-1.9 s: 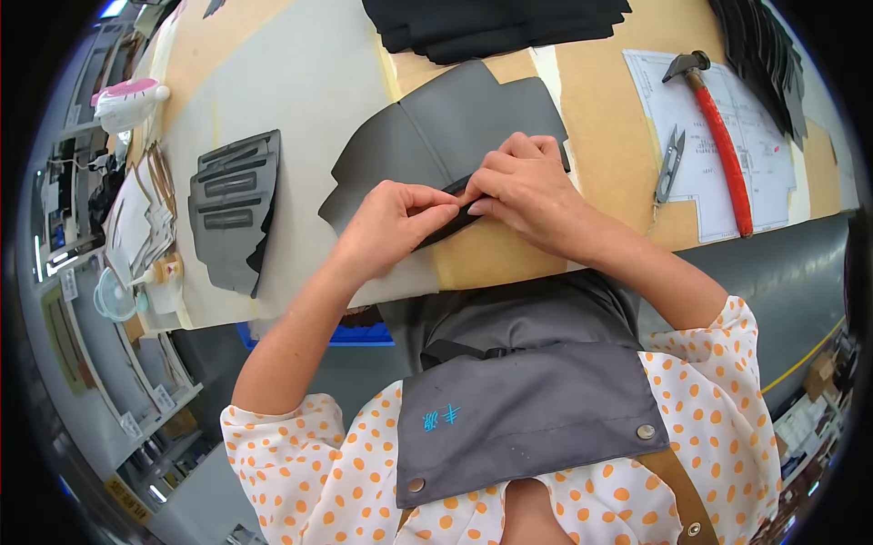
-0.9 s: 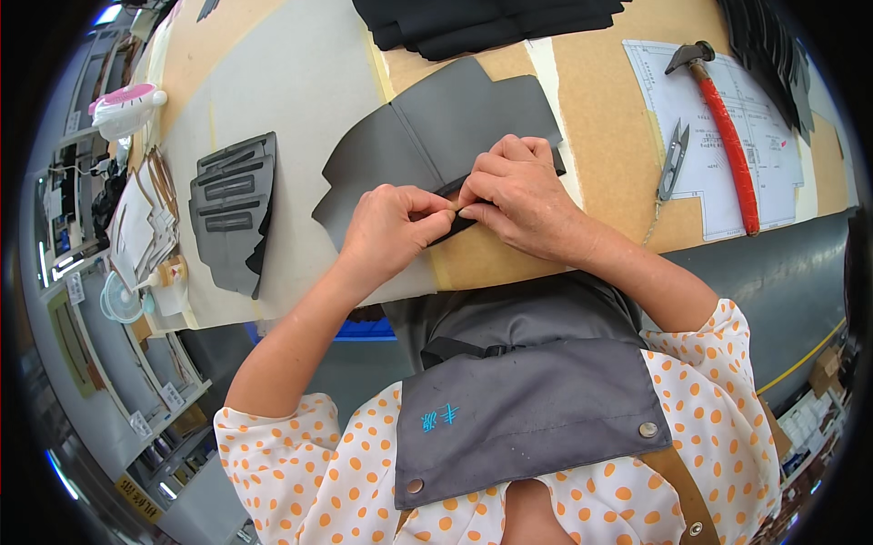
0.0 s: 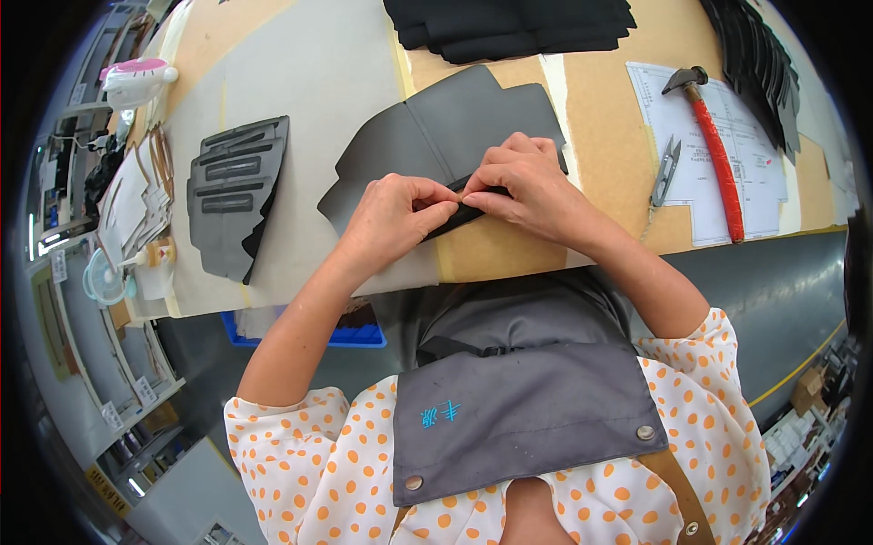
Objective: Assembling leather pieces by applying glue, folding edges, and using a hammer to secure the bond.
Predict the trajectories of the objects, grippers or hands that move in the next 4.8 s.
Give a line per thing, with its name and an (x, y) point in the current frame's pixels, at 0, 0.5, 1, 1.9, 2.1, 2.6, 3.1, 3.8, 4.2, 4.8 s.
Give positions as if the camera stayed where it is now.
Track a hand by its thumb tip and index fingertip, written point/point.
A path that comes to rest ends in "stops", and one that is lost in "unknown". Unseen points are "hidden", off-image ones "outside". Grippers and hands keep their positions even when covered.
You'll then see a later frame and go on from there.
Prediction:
gray and black slotted leather panel: (439, 146) (438, 148) (437, 151) (443, 162) (444, 165) (453, 168) (457, 168) (453, 164) (484, 215) outside
left hand: (451, 206)/(449, 200) (454, 206)/(451, 199) (452, 205)/(448, 200) (440, 244)/(451, 218) (448, 249)/(461, 219) (450, 259)/(469, 222) (452, 261)/(471, 226) (446, 274)/(439, 248) (404, 293)/(409, 273) outside
right hand: (476, 200)/(476, 198) (480, 205)/(481, 201) (473, 205)/(477, 199) (519, 214)/(486, 194) (521, 228)/(479, 207) (535, 239)/(492, 210) (534, 236)/(493, 207) (540, 263)/(515, 206) (569, 278)/(547, 269) outside

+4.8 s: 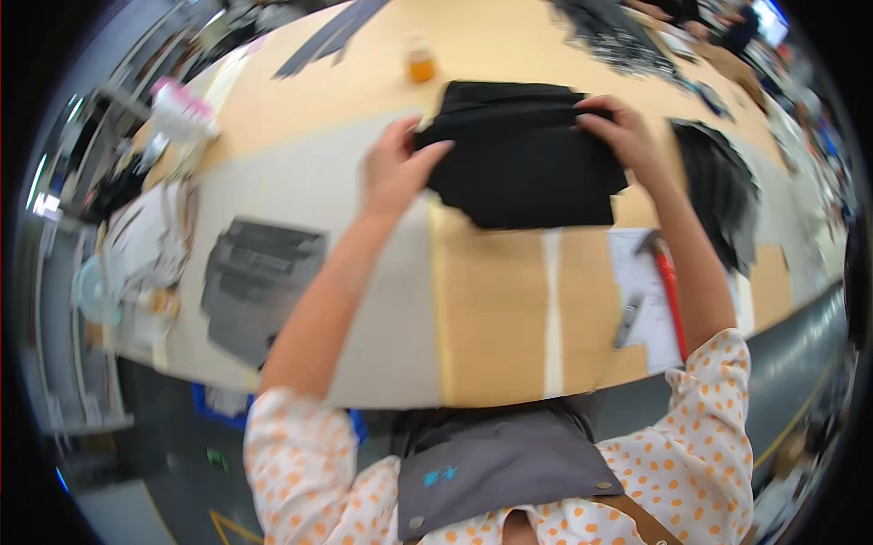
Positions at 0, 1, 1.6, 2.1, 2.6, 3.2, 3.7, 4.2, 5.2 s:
gray and black slotted leather panel: (248, 302) (252, 306) (440, 341) (451, 357) (445, 351) (444, 352) (443, 354) (431, 349) (428, 354)
left hand: (446, 147)/(420, 127) (366, 388)/(362, 389) (437, 375)/(426, 354) (424, 348)/(413, 310) (422, 349)/(407, 307) (424, 352)/(408, 309) (415, 349)/(398, 307) (398, 319)/(390, 286) (401, 329)/(418, 294)
right hand: (581, 120)/(579, 109) (302, 288)/(301, 273) (541, 293)/(540, 259) (450, 303)/(458, 290) (430, 299)/(427, 286) (435, 318)/(412, 292) (414, 312)/(392, 289) (431, 299)/(417, 287) (460, 305)/(444, 293)

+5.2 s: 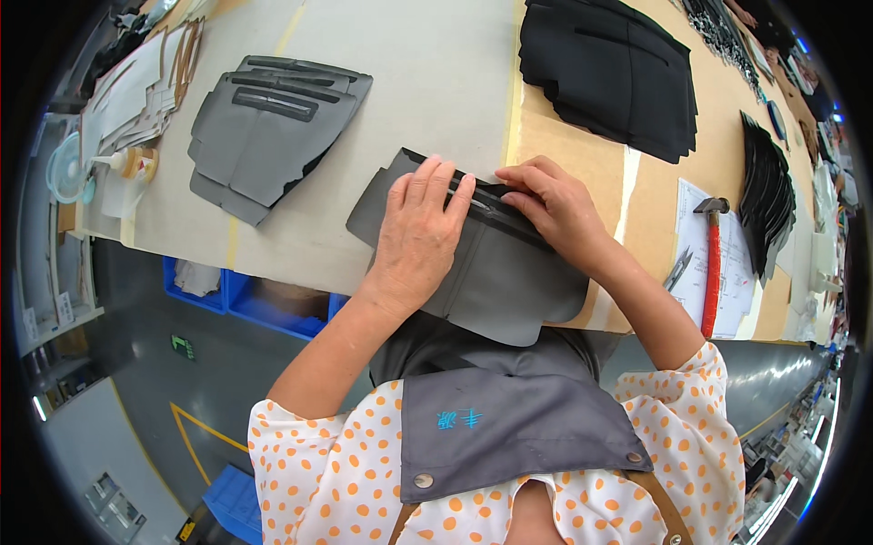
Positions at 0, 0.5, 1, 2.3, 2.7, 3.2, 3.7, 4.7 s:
gray and black slotted leather panel: (475, 249) (474, 250) (475, 250) (471, 248) (471, 249) (471, 249) (479, 242) (507, 238)
left hand: (435, 213)/(467, 173) (442, 217)/(479, 179) (460, 223)/(494, 189) (499, 238)/(515, 198) (514, 244)/(536, 207) (523, 254)/(549, 219) (452, 177)/(462, 154) (457, 218)/(454, 208)
right hand: (512, 200)/(498, 180) (522, 204)/(504, 186) (533, 218)/(509, 190) (563, 230)/(543, 207) (574, 240)/(553, 218) (582, 250)/(562, 228) (590, 190)/(577, 180) (665, 270)/(688, 253)

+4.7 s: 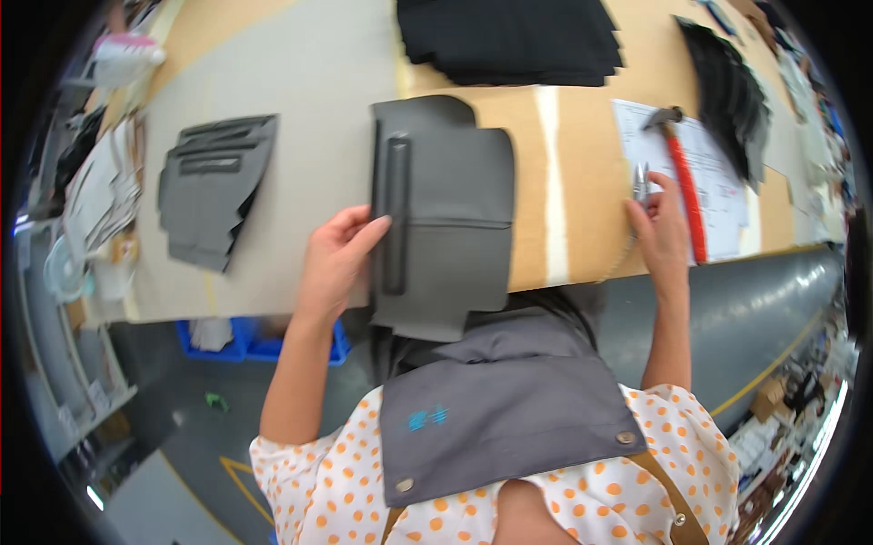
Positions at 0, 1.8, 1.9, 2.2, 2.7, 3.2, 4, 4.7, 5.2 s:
gray and black slotted leather panel: (439, 221) (427, 236) (426, 235) (428, 230) (420, 236) (415, 231) stops
gray metal thread snips: (641, 191) (426, 190) (423, 189) (420, 196) (422, 186) (435, 227) (428, 229) (429, 234) (441, 232)
left hand: (382, 218)/(382, 209) (385, 266)/(391, 260) (386, 261)/(391, 256) (386, 229)/(389, 228) (369, 236)/(380, 237) (380, 234)/(390, 233) (379, 236)/(391, 227) (383, 240)/(393, 229) (374, 236)/(386, 233)
right hand: (629, 203)/(650, 177) (425, 210)/(437, 210) (425, 213)/(437, 212) (424, 220)/(436, 217) (423, 214)/(432, 213) (459, 251)/(439, 216) (450, 252)/(443, 223) (446, 261)/(449, 234) (466, 250)/(451, 224)

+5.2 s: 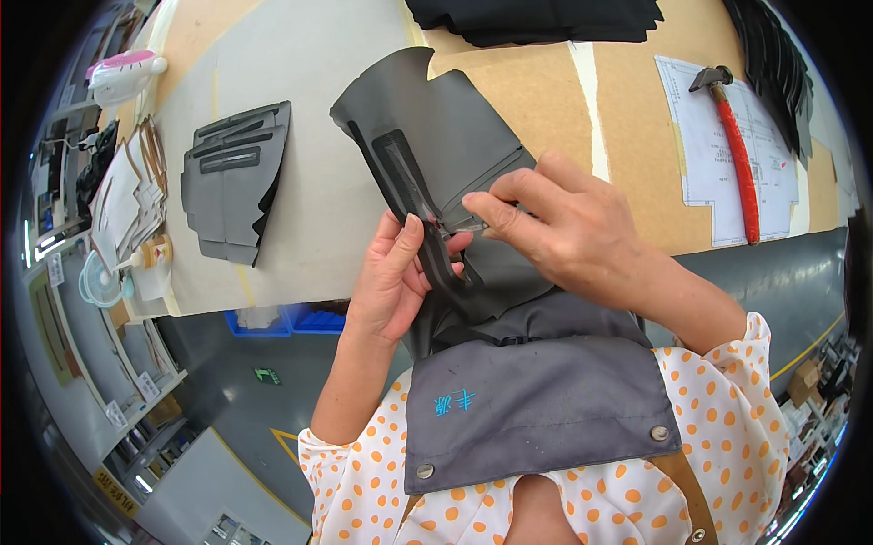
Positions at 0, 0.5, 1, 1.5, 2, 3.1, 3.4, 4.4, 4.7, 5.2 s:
gray and black slotted leather panel: (454, 200) (456, 201) (459, 197) (461, 185) (458, 194) (469, 193) (483, 200) (479, 200) (490, 189) (496, 182)
gray metal thread snips: (473, 221) (463, 227) (500, 139) (489, 143) (485, 162) (540, 91) (556, 71) (471, 102) (501, 84) (501, 218)
left hand: (408, 214)/(422, 209) (409, 216)/(424, 208) (415, 208)/(422, 205) (346, 224)/(358, 219) (371, 146)/(385, 156) (376, 175)/(386, 180) (390, 185)/(400, 188) (415, 226)/(433, 221) (429, 215)/(439, 204) (439, 211)/(444, 200)
right hand: (507, 229)/(490, 202) (507, 237)/(485, 209) (472, 160)/(485, 172) (457, 145)/(485, 168) (455, 166)/(485, 179) unknown

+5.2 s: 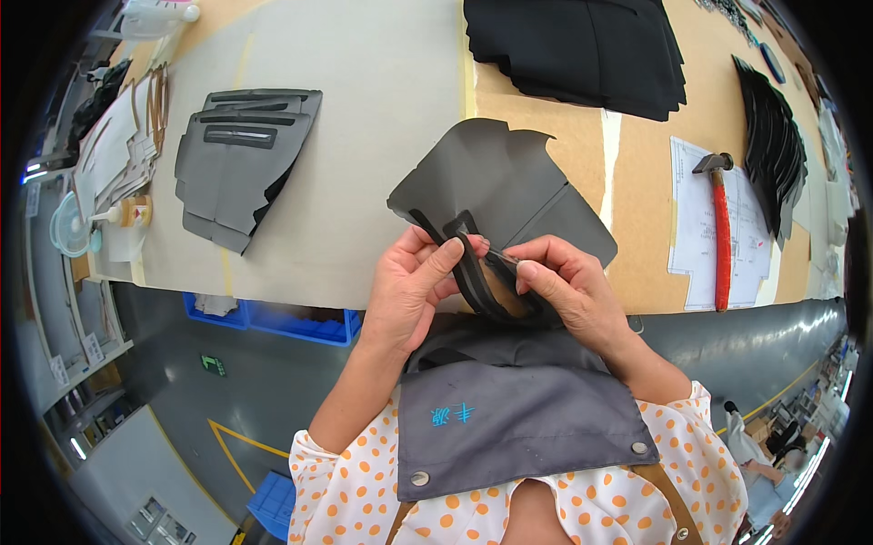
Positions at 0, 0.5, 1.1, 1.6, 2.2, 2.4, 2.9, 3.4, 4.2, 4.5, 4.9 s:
gray and black slotted leather panel: (511, 225) (513, 225) (515, 227) (514, 228) (499, 237) (496, 239) (500, 235) (509, 232) stops
gray metal thread snips: (509, 259) (496, 255) (495, 255) (494, 256) (526, 195) (508, 179) (503, 194) (494, 276) (478, 271) stops
left hand: (454, 241)/(457, 231) (462, 247)/(462, 236) (460, 249)/(466, 236) (461, 248)/(467, 236) (424, 231)/(436, 236) (413, 245)/(426, 257) (418, 261)/(435, 262) (431, 260)/(441, 248) (434, 266)/(445, 247) stops
right hand: (521, 266)/(504, 258) (510, 254)/(494, 260) (509, 254)/(496, 263) (508, 254)/(497, 264) (538, 207)/(519, 207) (520, 190)/(511, 183) (507, 205)/(505, 185) (512, 277)/(501, 289) (499, 272)/(491, 290) stops

